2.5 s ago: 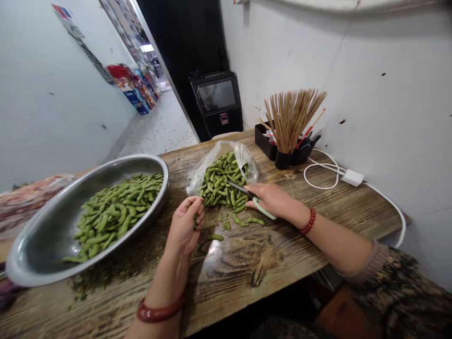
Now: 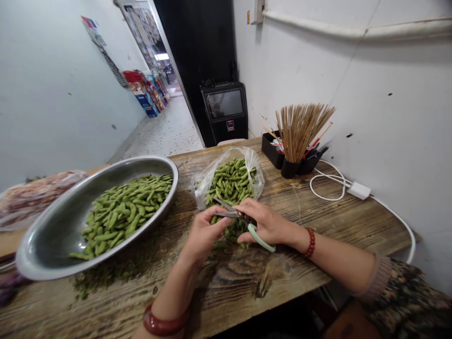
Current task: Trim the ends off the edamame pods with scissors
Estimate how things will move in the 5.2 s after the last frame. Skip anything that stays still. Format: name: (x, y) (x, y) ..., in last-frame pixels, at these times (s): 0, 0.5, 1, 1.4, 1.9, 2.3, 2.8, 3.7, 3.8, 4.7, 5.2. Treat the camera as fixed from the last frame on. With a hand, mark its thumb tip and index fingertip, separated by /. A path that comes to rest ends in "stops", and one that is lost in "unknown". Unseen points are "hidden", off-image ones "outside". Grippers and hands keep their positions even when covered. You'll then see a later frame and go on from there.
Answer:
scissors with pale green handles: (245, 219) (247, 217) (249, 213) (246, 217) (247, 217) (247, 217) (245, 219) (244, 216) (245, 216) (250, 210) (250, 213)
left hand: (234, 219)/(231, 217) (231, 218)/(230, 218) (223, 211)/(219, 208) (229, 214)/(225, 214) (231, 216)/(227, 215) (230, 215)/(225, 214) (228, 215)/(224, 215) (226, 212)/(225, 211) (228, 214)/(226, 212) (229, 225)/(228, 229) (224, 230)/(225, 233)
right hand: (239, 246)/(231, 211) (241, 240)/(232, 212) (241, 235)/(235, 203) (240, 241)/(233, 206) (239, 243)/(233, 208) (240, 242)/(233, 207) (240, 241)/(233, 213) (240, 239)/(232, 209) (239, 238)/(232, 211) (244, 226)/(240, 204) (244, 226)/(239, 206)

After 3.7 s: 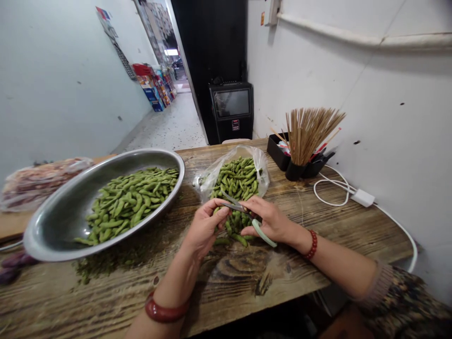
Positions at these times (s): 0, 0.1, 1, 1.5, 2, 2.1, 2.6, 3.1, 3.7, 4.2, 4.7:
scissors with pale green handles: (249, 214) (249, 214) (255, 208) (254, 211) (253, 209) (253, 209) (256, 206) (256, 208) (255, 214) stops
handful of green edamame pods: (218, 210) (219, 211) (221, 219) (219, 213) (216, 208) (217, 208) (218, 205) (215, 211) (231, 218) (236, 213) (236, 215)
left hand: (232, 208)/(230, 207) (233, 210)/(231, 209) (232, 222)/(230, 225) (227, 226)/(228, 230) (229, 213)/(225, 210) (230, 212)/(228, 207) (226, 208)/(223, 208) (228, 210)/(227, 208) (243, 221)/(244, 218) (239, 214)/(242, 211) (243, 218)/(245, 216)
right hand: (243, 236)/(237, 206) (242, 235)/(237, 208) (248, 223)/(244, 202) (247, 224)/(243, 203) (246, 226)/(242, 202) (246, 226)/(242, 202) (247, 220)/(245, 199) (246, 223)/(243, 201) (246, 221)/(243, 210) (247, 220)/(241, 209) (247, 225)/(237, 207)

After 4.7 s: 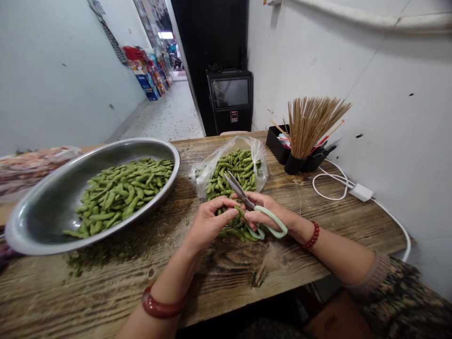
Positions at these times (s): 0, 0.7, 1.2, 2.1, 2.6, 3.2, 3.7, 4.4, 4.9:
scissors with pale green handles: (251, 205) (256, 200) (251, 203) (244, 209) (164, 187) (135, 185) (133, 167) (128, 172) (144, 159)
large metal bowl of edamame: (97, 195) (97, 195) (97, 195) (97, 195) (97, 195) (99, 201) (98, 202) (113, 199) (98, 200)
handful of green edamame pods: (233, 208) (225, 209) (220, 210) hidden hidden hidden hidden hidden hidden
left hand: (240, 211)/(241, 210) (230, 200)/(227, 204) (235, 207)/(232, 209) (116, 175)/(120, 171) (107, 227)/(124, 221) (123, 228)/(138, 208) (92, 207)/(100, 191) (90, 203)/(96, 185) (141, 201)/(154, 187)
right hand: (244, 218)/(234, 200) (246, 208)/(239, 195) (245, 214)/(237, 199) (234, 217)/(230, 205) (164, 206)/(153, 191) (132, 195)/(125, 182) (127, 179)/(130, 170) (125, 181)/(126, 173) (132, 165)/(139, 161)

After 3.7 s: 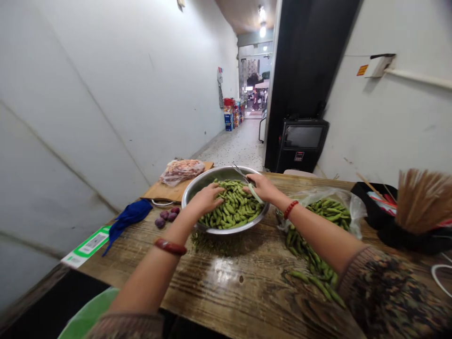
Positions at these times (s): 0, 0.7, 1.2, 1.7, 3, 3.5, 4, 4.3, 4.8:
scissors with pale green handles: (249, 184) (239, 184) (252, 179) (253, 180) (254, 180) (255, 178) (257, 177) (264, 176) (318, 214)
large metal bowl of edamame: (226, 200) (226, 200) (225, 198) (226, 198) (229, 197) (228, 196) (228, 196) (228, 196) (238, 196)
left hand: (222, 201)/(224, 192) (214, 197)/(218, 186) (245, 209)/(253, 201) (216, 196)/(220, 189) (217, 217)/(223, 210) (244, 216)/(257, 212) (216, 209)/(218, 196) (211, 209)/(217, 198) (259, 216)/(263, 209)
right hand: (245, 191)/(246, 184) (237, 190)/(237, 184) (246, 181)/(247, 179) (245, 181)/(247, 179) (248, 180)/(248, 177) (248, 178)/(249, 176) (249, 177)/(250, 175) (256, 174)/(255, 174) (308, 221)/(296, 206)

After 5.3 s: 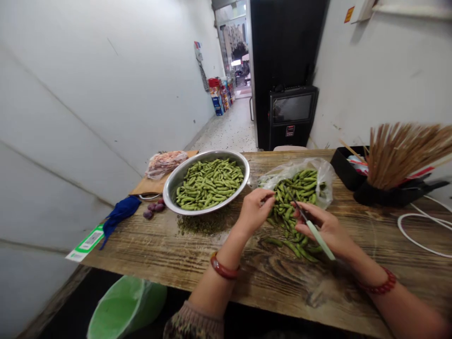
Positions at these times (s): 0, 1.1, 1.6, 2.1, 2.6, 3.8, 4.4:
scissors with pale green handles: (306, 219) (303, 215) (303, 214) (306, 216) (302, 217) (296, 221) (301, 216)
handful of green edamame pods: hidden (267, 209) (268, 205) (278, 205) (274, 201) (276, 209) (273, 202)
left hand: (271, 201)/(276, 199) (273, 211)/(271, 210) (277, 208)/(276, 208) (280, 205)/(280, 204) (278, 204)/(274, 200) (287, 214)/(286, 213) (277, 202)/(273, 201)
right hand: (295, 227)/(292, 206) (294, 227)/(292, 207) (295, 225)/(293, 207) (294, 226)/(292, 207) (293, 229)/(290, 208) (288, 237)/(286, 214) (291, 231)/(292, 204)

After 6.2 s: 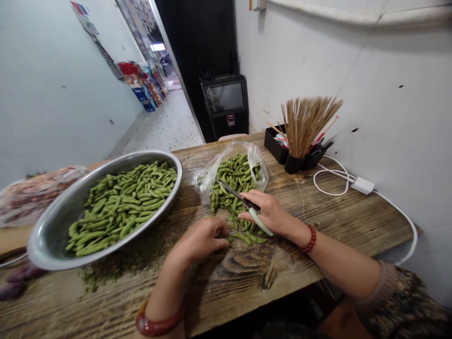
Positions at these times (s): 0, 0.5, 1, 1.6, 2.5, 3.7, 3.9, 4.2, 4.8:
scissors with pale green handles: (247, 202) (247, 207) (242, 214) (242, 214) (242, 209) (243, 211) (248, 202) stops
handful of green edamame pods: (212, 209) (212, 209) (209, 214) (212, 212) (205, 207) (211, 206) (209, 215) (227, 228) (215, 216)
left hand: (225, 242)/(227, 240) (221, 212)/(220, 208) (224, 211)/(226, 209) (226, 212)/(227, 213) (214, 204)/(210, 203) (214, 202)/(212, 203) (214, 201)/(214, 208) (240, 233)/(243, 235) (231, 216)/(228, 215)
right hand: (239, 218)/(236, 198) (238, 224)/(235, 200) (237, 234)/(229, 206) (237, 234)/(229, 210) (236, 231)/(231, 200) (237, 227)/(232, 206) (239, 217)/(237, 197) stops

